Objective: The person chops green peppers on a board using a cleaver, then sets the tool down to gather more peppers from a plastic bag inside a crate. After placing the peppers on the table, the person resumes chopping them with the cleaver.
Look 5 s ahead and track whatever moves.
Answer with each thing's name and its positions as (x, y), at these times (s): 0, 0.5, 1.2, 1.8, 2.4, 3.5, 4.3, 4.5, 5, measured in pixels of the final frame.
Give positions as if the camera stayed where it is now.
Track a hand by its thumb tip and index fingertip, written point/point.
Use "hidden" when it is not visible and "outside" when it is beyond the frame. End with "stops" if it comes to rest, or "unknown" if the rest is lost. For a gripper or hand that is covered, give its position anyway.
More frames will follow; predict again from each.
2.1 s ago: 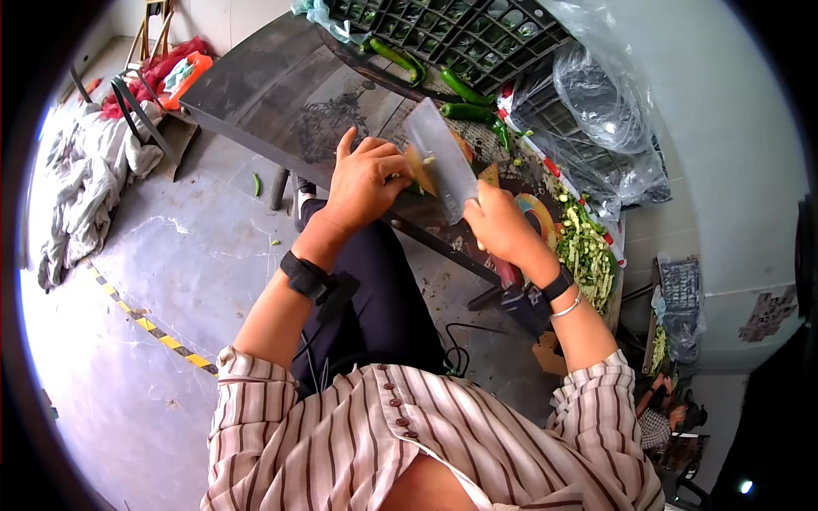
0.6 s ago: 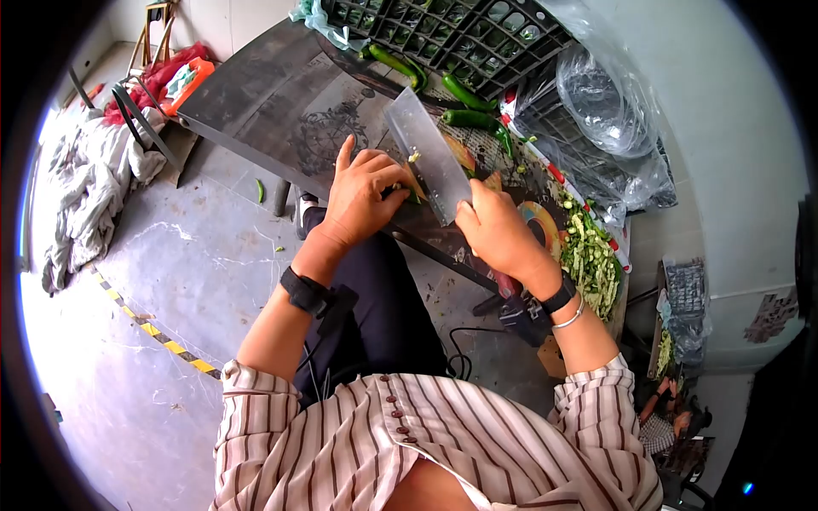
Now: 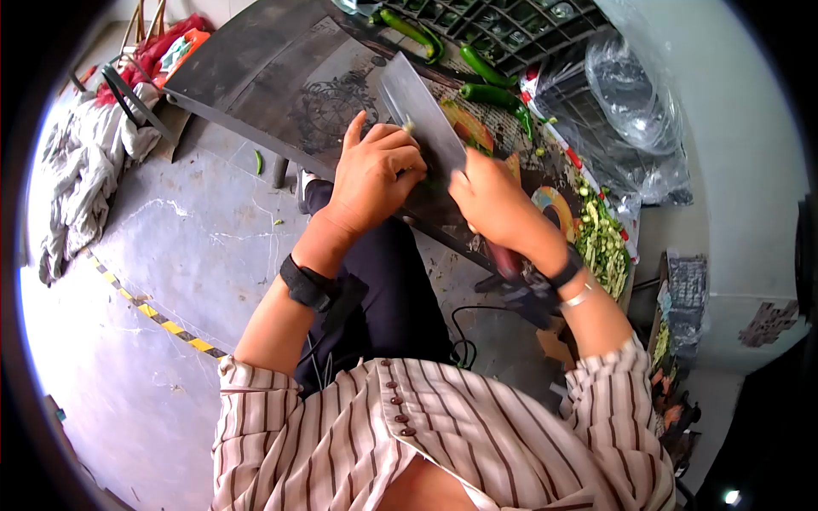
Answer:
cleaver with wooden handle: (426, 118) (442, 121) (426, 127) (413, 95) (425, 126) (430, 132) (497, 128) (531, 165) (414, 172)
small piece of green pepper: (423, 181) (425, 177) (421, 172) (422, 170) hidden hidden hidden (424, 165) hidden
left hand: (415, 174)/(415, 170) (413, 171)/(420, 164) (409, 168)/(414, 163) (410, 168)/(410, 164) (410, 168)/(409, 165) (409, 166)/(410, 163) (410, 167)/(412, 161) (409, 158)/(418, 149) (323, 189)/(334, 175)
right hand: (454, 176)/(465, 176) (471, 171)/(482, 173) (461, 177)/(475, 176) (441, 142)/(448, 149) (456, 179)/(471, 178) (462, 181)/(471, 183) (503, 170)/(497, 168) (528, 205)/(522, 206) (413, 217)/(412, 215)

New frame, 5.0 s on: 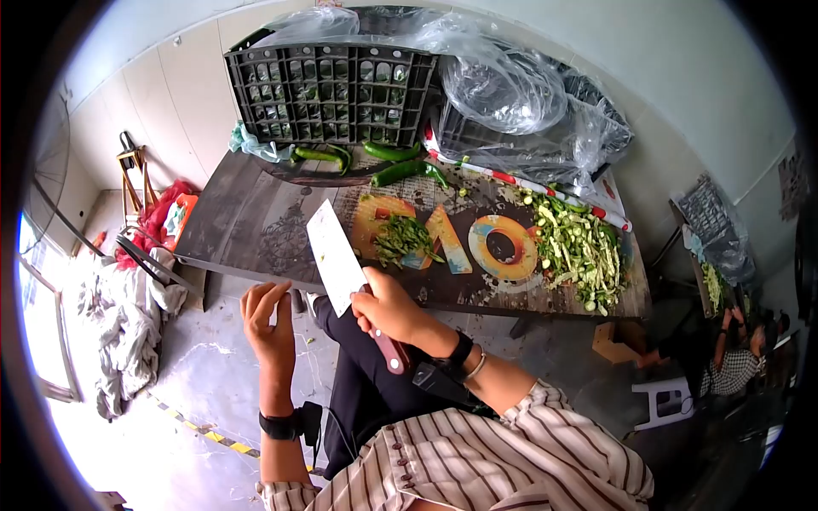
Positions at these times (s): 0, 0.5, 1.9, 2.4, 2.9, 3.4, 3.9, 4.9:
cleaver with wooden handle: (339, 262) (452, 244) (516, 262) (515, 262) (504, 258) (435, 228) (381, 239) (364, 232)
small pile of sliced green pepper: (405, 239) (418, 237) (429, 232) (430, 234) (437, 220) stops
left hand: (284, 294)/(285, 283) (309, 303)/(309, 288) (402, 223)/(406, 215) (408, 212)/(418, 207) (379, 256)/(389, 244) (371, 268)/(373, 257) stops
right hand: (350, 293)/(353, 292) (462, 275)/(465, 276) (526, 302)/(521, 301) (526, 301)/(520, 302) (516, 298)/(512, 300) (463, 282)/(464, 279) (419, 272)/(426, 260) (398, 257)/(408, 248)

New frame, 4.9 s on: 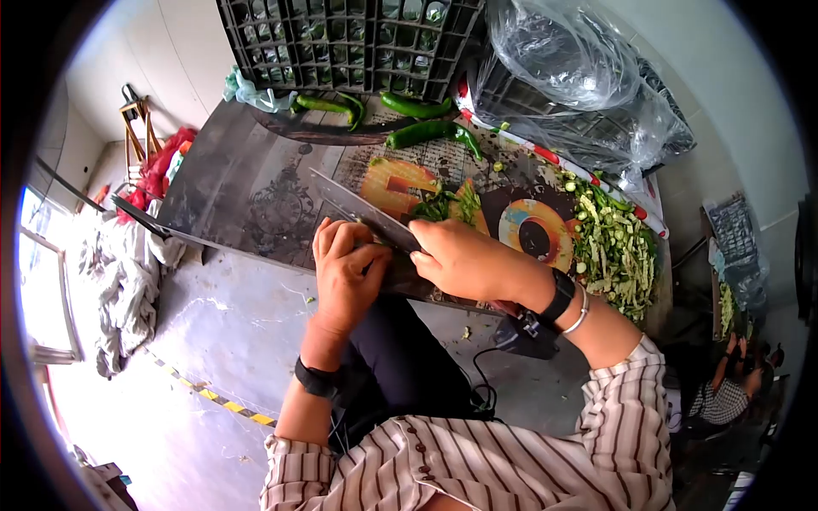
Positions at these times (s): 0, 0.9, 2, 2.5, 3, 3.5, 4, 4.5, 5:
cleaver with wooden handle: (371, 215) (360, 181) (511, 237) (548, 271) (547, 265) (545, 265) (559, 286) (569, 272) (567, 267)
slim light green pepper: (326, 105) (326, 105) (326, 105) (326, 105) (334, 108) (349, 89) (348, 130) (383, 106) (344, 115)
left hand: (382, 256)/(380, 250) (386, 254)/(384, 249) (306, 255)/(311, 240) (307, 153)/(313, 132) (315, 112)/(327, 93) (340, 108)/(333, 99) (337, 143)/(333, 124) (383, 115)/(384, 94) (403, 117)/(412, 103)
right hand: (412, 252)/(425, 240) (392, 218)/(401, 215) (520, 290)/(519, 295) (553, 322)/(551, 329) (553, 317)/(550, 323) (550, 318)/(553, 325) (556, 338)/(554, 339) (568, 323)/(566, 326) (566, 317)/(563, 315)

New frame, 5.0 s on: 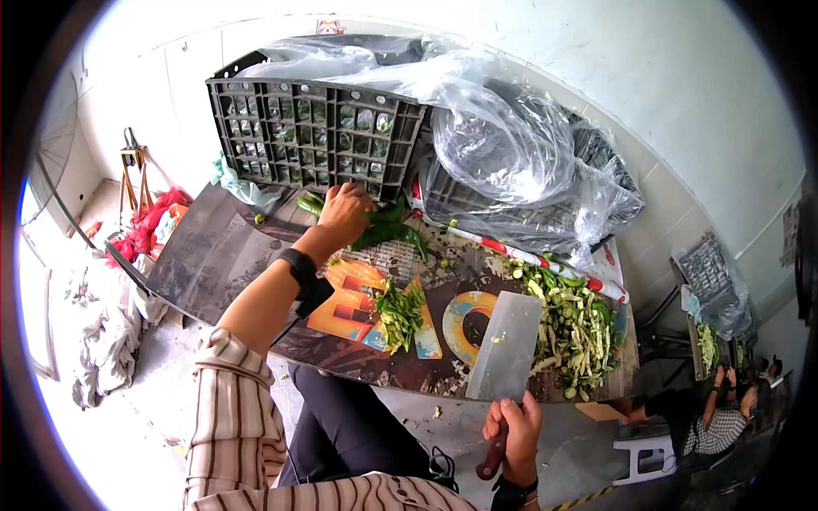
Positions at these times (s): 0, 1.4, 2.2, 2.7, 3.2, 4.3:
cleaver with wooden handle: (505, 351) (476, 363) (472, 370) (489, 373) (503, 372) (491, 386)
large dark green pepper: (386, 234) (363, 229) (398, 317) (350, 310) (345, 224) (341, 227)
left hand: (361, 218)/(369, 204) (340, 252)/(333, 235) (388, 350)/(402, 329) (359, 351)/(361, 329) (330, 222)/(338, 192) (192, 435)/(183, 414)
right hand: (504, 396)/(503, 394) (476, 409)/(479, 412) (475, 419)/(476, 423) (487, 420)/(488, 426) (498, 416)/(499, 419) (484, 430)/(483, 435)

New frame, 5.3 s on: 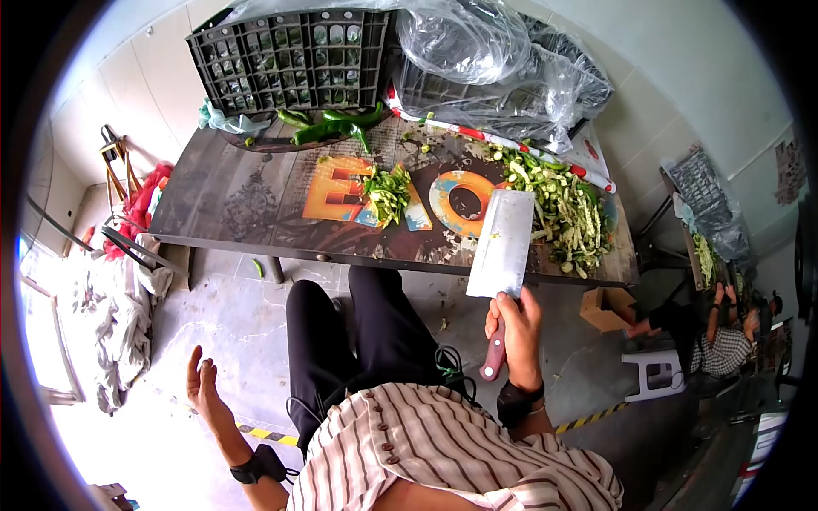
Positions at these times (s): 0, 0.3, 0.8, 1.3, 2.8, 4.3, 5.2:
cleaver with wooden handle: (502, 249) (494, 239) (460, 165) (446, 166) (434, 142) stops
large clear plastic bag: (447, 28) (447, 28) (447, 28) (447, 28) outside outside outside
left hand: (205, 360)/(197, 344) (213, 349)/(207, 333) (167, 212)/(170, 196) (204, 44)/(215, 23) (231, 20)/(235, 14) (147, 93)/(150, 85) (219, 28)/(217, 24)
right hand: (499, 290)/(499, 298) (494, 281)/(493, 287) (473, 206)/(480, 196) (453, 214)/(466, 185) (322, 7)/(316, 9) (220, 41)/(221, 40) outside/(261, 4)

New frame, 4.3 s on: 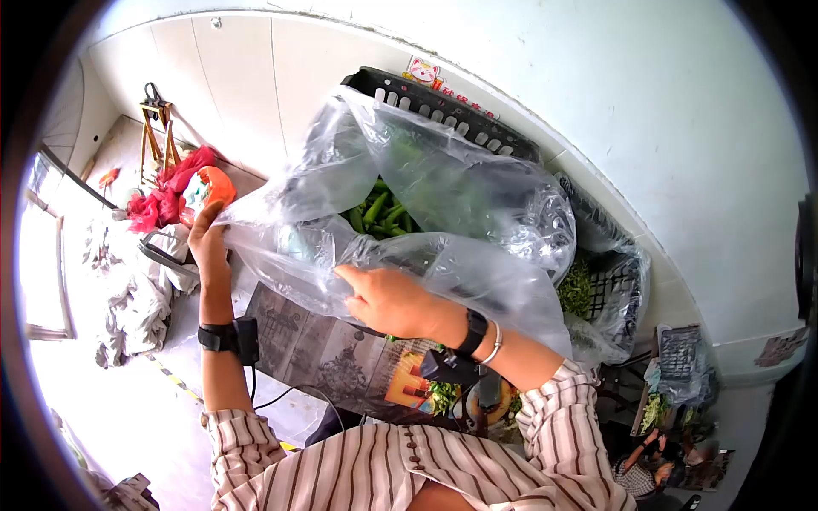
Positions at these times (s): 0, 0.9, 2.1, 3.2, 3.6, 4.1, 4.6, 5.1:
large clear plastic bag: (409, 224) (426, 216) (417, 176) (380, 153) (370, 151) (372, 154) stops
left hand: (219, 217)/(218, 197) (328, 197)/(326, 188) (299, 182)/(300, 157) (303, 184)/(307, 161) stops
right hand: (349, 298)/(343, 268) (400, 212)/(396, 210) (377, 236)/(377, 237) (344, 184)/(345, 182) (353, 190)/(352, 186) (361, 192)/(360, 184) (340, 198)/(339, 185) (341, 204)/(336, 185)

